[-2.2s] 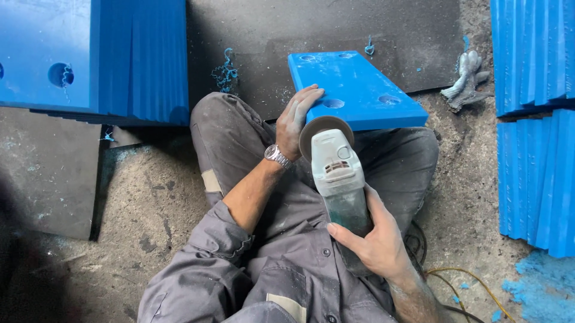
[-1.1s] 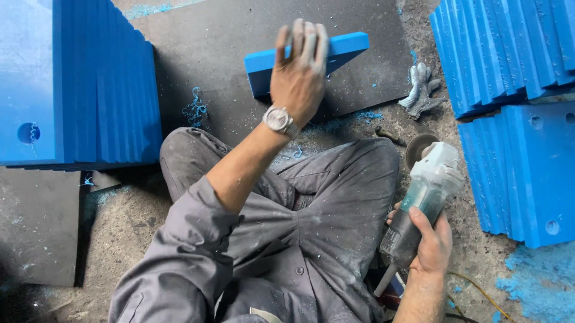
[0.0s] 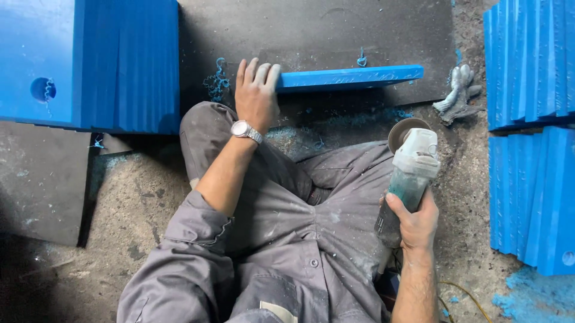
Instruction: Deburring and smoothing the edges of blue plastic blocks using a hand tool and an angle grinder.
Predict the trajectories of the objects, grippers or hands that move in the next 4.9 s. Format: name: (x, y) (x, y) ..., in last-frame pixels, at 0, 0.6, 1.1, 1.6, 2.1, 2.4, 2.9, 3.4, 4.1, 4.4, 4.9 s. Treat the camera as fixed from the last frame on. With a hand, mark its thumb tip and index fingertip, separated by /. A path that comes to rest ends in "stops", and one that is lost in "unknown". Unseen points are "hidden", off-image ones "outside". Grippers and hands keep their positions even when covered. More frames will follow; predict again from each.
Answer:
blue plastic block with four holes: (337, 79) (341, 95) (344, 95) (341, 96) (336, 95) (337, 95) (339, 94) (340, 95) (338, 98) (336, 97) (340, 92)
angle grinder: (409, 179) (416, 159) (436, 144) (425, 142) (411, 139) (400, 141) (418, 144) (400, 140) (405, 153) (413, 151) (435, 141)
left hand: (271, 86)/(276, 66) (283, 104)/(288, 94) (283, 104)/(290, 92) (285, 105)/(291, 90) (284, 105)/(290, 91) (285, 105)/(290, 93) (284, 100)/(290, 91) (282, 101)/(288, 91) (283, 106)/(290, 95) (282, 106)/(290, 93) (282, 96)/(285, 89)
right hand: (389, 194)/(402, 179) (397, 174)/(413, 159) (412, 162)/(432, 148) (403, 160)/(421, 145) (389, 161)/(407, 143) (382, 163)/(402, 144) (396, 162)/(415, 147) (380, 162)/(400, 140) (389, 168)/(400, 153) (399, 165)/(406, 153) (415, 155)/(427, 142)

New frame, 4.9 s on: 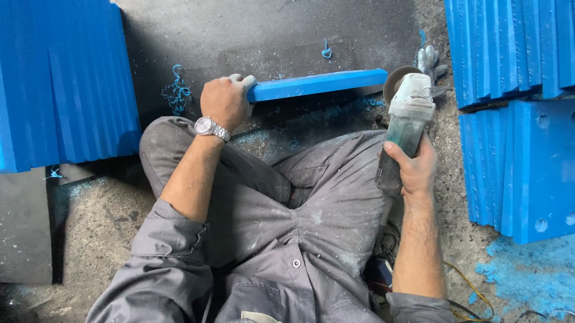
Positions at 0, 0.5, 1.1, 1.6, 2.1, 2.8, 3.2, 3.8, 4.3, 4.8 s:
blue plastic block with four holes: (307, 85) (305, 85) (291, 76) (327, 83) (337, 83) (334, 84) (340, 83) (334, 81) stops
angle grinder: (406, 127) (362, 126) (350, 123) (382, 128) (374, 129) (364, 131) (316, 132) (295, 130) (289, 131) (303, 144)
left hand: (248, 96)/(250, 88) (246, 96)/(246, 86) (232, 95)/(214, 68) (277, 102)/(262, 77) (267, 107)/(261, 74) (269, 103)/(261, 74) (264, 104)/(259, 73) (264, 104)/(256, 72) (269, 101)/(255, 72) (269, 105)/(262, 79)
right hand: (387, 144)/(399, 128) (346, 146)/(362, 125) (334, 144)/(344, 125) (364, 145)/(377, 126) (355, 148)/(371, 126) (347, 151)/(364, 128) (303, 159)/(319, 127) (287, 161)/(302, 121) (282, 161)/(296, 121) (295, 171)/(306, 137)

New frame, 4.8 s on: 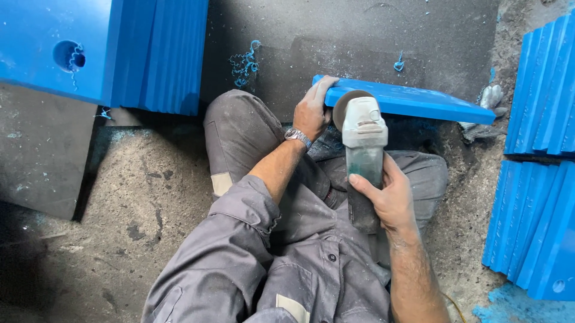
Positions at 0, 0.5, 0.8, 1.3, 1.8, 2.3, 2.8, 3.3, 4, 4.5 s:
blue plastic block with four holes: (404, 100) (404, 102) (405, 110) (411, 120) (390, 103) (391, 104) (418, 88) (401, 100) (389, 103) (391, 100)
angle grinder: (364, 154) (401, 163) (475, 176) (492, 221) (484, 228) (489, 242) (485, 245) (468, 224) (447, 210) (503, 211)
left hand: (329, 104)/(334, 77) (324, 109)/(335, 82) (330, 112)/(338, 86) (341, 130)/(360, 113) (345, 107)/(368, 89) (377, 106)/(392, 87) (429, 100)/(450, 78) (345, 111)/(363, 91) (338, 117)/(354, 93) (341, 121)/(357, 95)
right hand: (352, 178)/(366, 147) (390, 177)/(395, 159) (468, 181)/(467, 171) (492, 222)/(490, 209) (482, 234)/(481, 218) (484, 249)/(484, 232) (478, 252)/(479, 234) (447, 241)/(458, 217) (419, 231)/(438, 209) (455, 228)/(497, 212)

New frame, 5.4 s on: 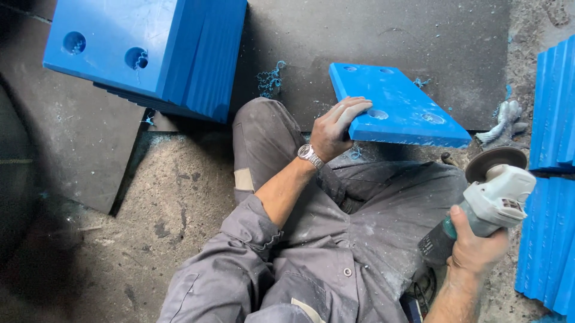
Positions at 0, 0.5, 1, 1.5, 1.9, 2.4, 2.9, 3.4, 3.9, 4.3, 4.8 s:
blue plastic block with four holes: (394, 104) (400, 105) (408, 109) (408, 105) stops
angle grinder: (482, 206) (474, 199) (477, 203) (492, 196) (489, 190) (483, 188) (495, 189) (481, 186) (478, 189) (434, 180) (402, 174)
left hand: (361, 129)/(368, 102) (358, 128)/(372, 101) (366, 125)/(380, 102) (366, 120)/(377, 95) (366, 120)/(377, 96) (366, 122)/(377, 98) (366, 123)/(379, 99) (365, 124)/(379, 100) (369, 126)/(380, 100) (369, 124)/(378, 100) (376, 127)/(379, 99)
right hand: (454, 211)/(483, 202) (446, 204)/(472, 198) (449, 207)/(471, 203) (461, 201)/(485, 196) (457, 198)/(484, 191) (452, 195)/(478, 187) (462, 195)/(486, 186) (450, 195)/(474, 186) (445, 196)/(470, 187) (406, 193)/(432, 176) (382, 194)/(408, 178)

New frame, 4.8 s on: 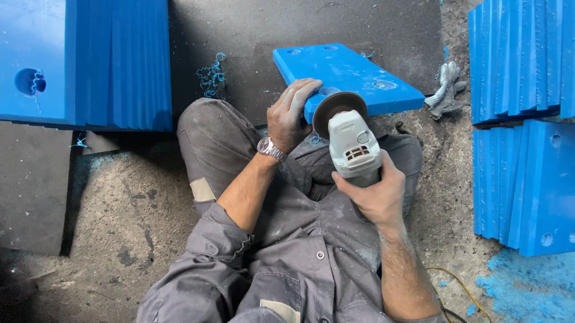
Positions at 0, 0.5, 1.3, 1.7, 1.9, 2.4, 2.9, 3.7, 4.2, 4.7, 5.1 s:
blue plastic block with four holes: (346, 79) (345, 79) (343, 81) (343, 81) (344, 82) (343, 83) (342, 95) (344, 96) (348, 97) (359, 80) (377, 85)
angle grinder: (354, 151) (355, 153) (435, 148) (441, 147) (407, 149) (398, 153) (413, 183) (355, 191) (453, 184) (459, 216) (446, 220)
left hand: (322, 109)/(317, 81) (323, 110)/(317, 81) (318, 110)/(320, 85) (322, 110)/(319, 83) (321, 109)/(320, 84) (319, 110)/(319, 83) (320, 129)/(326, 102) (321, 139)/(329, 108) (322, 136)/(335, 109) (322, 114)/(342, 93) (342, 105)/(345, 80)
right hand: (339, 175)/(361, 153) (337, 177)/(358, 154) (408, 159)/(431, 145) (412, 158)/(439, 141) (381, 166)/(406, 150) (373, 172)/(399, 155) (393, 199)/(408, 181) (344, 216)/(363, 193) (438, 187)/(448, 178) (458, 220)/(453, 208) (435, 226)/(443, 215)

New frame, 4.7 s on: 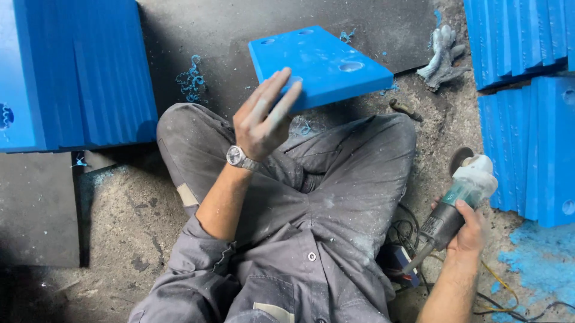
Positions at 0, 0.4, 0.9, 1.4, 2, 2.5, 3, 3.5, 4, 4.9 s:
blue plastic block with four holes: (316, 66) (341, 69) (337, 68) (340, 67) (333, 66) (305, 71) (300, 56) (296, 61) (296, 65) (297, 68)
angle grinder: (461, 197) (448, 202) (447, 167) (435, 165) (442, 154) (452, 160) stops
hand deburring tool: (405, 109) (405, 109) (405, 109) (405, 109) (405, 109) (403, 103) (386, 100) (364, 95) (330, 104) (322, 118)
left hand: (286, 106)/(298, 84) (307, 95)/(302, 69) (304, 98)/(314, 76) (299, 103)/(318, 77) (304, 108)/(319, 81) (282, 130)/(296, 96) (281, 111)/(292, 87) (286, 128)/(291, 111) (299, 125)/(299, 94) (289, 117)/(298, 93)
right hand: (458, 202)/(455, 188) (435, 209)/(446, 196) (428, 188)/(460, 174) (411, 185)/(445, 173) (408, 176)/(442, 164) (392, 108)/(403, 102) (397, 103)/(411, 94) (374, 101)/(365, 91) (327, 111)/(329, 97) (314, 120)/(326, 121)

